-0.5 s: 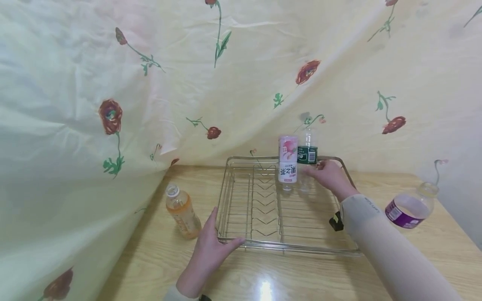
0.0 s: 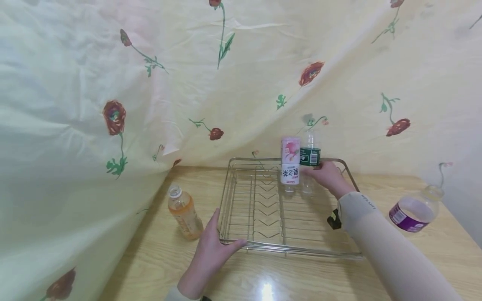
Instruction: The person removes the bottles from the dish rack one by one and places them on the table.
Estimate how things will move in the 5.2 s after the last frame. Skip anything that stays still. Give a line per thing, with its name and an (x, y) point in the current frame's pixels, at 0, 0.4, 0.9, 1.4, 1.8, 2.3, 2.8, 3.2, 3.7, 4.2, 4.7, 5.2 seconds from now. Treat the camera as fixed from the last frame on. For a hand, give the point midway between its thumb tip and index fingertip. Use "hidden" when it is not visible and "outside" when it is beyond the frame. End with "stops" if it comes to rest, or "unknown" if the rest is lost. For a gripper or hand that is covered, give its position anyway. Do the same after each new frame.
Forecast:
clear bottle with green label: (310, 157) (312, 156) (312, 152) (315, 148) (314, 148) (311, 148) (311, 150) (310, 153) (309, 159) (309, 165) (308, 174) (309, 183)
right hand: (313, 169) (314, 168) (318, 166) (320, 162) (318, 162) (317, 161) (318, 163) (317, 165) (318, 169) (319, 175) (321, 183) (323, 191)

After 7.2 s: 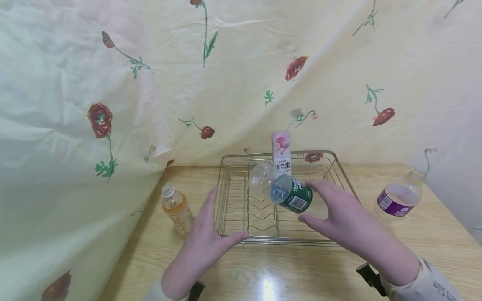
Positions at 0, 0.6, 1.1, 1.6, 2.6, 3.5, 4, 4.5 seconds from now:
clear bottle with green label: (293, 195) (289, 206) (286, 215) (283, 222) (277, 234) (271, 239) (268, 240) (259, 237)
left hand: (240, 208) (250, 207) (257, 211) (263, 218) (267, 231) (268, 241) (266, 243) (259, 241)
right hand: (308, 202) (306, 212) (304, 219) (302, 226) (297, 235) (291, 241) (288, 241) (289, 232)

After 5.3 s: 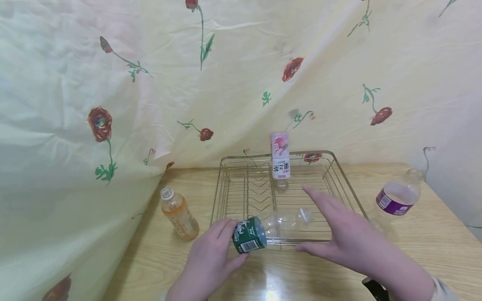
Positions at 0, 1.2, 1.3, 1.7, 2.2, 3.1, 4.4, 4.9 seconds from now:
clear bottle with green label: (251, 234) (225, 220) (222, 220) (218, 219) (209, 220) (190, 225) (182, 231) (183, 232)
left hand: (252, 239) (229, 228) (227, 227) (223, 227) (215, 226) (201, 232) (195, 238) (197, 240)
right hand: (307, 217) (330, 211) (332, 211) (340, 212) (348, 214) (360, 221) stops

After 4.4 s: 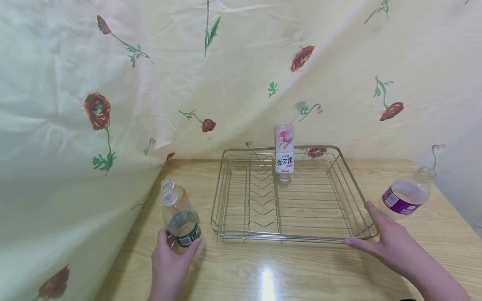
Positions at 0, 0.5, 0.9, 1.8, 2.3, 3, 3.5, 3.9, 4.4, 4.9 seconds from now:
clear bottle with green label: (183, 225) (184, 226) (186, 227) (190, 229) stops
left hand: (196, 232) (197, 234) (200, 234) (203, 235) (198, 235) (182, 226) (175, 222) (172, 219) (189, 216) (217, 212)

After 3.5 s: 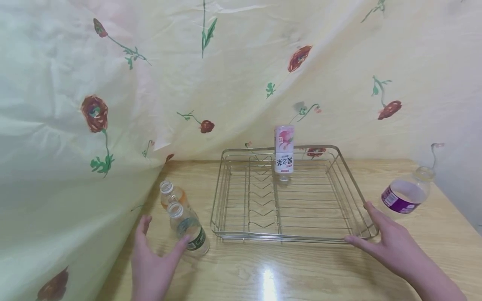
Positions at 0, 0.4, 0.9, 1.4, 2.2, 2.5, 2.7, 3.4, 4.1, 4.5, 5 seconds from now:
left hand: (174, 224) (171, 221) (187, 218) (215, 213) (242, 196) (250, 191) (255, 187) (271, 175) (278, 168) (283, 164) (284, 157)

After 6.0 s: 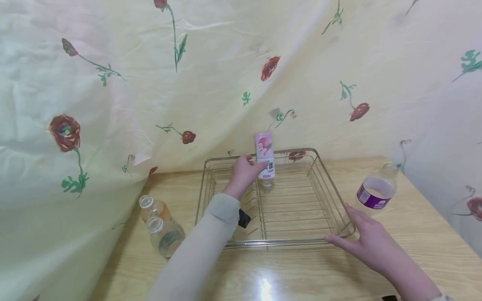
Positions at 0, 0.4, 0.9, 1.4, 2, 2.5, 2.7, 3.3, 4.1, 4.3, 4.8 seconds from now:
left hand: (266, 159) (269, 161) (273, 163) (277, 162) (279, 161) (278, 160) (279, 160) (281, 160) stops

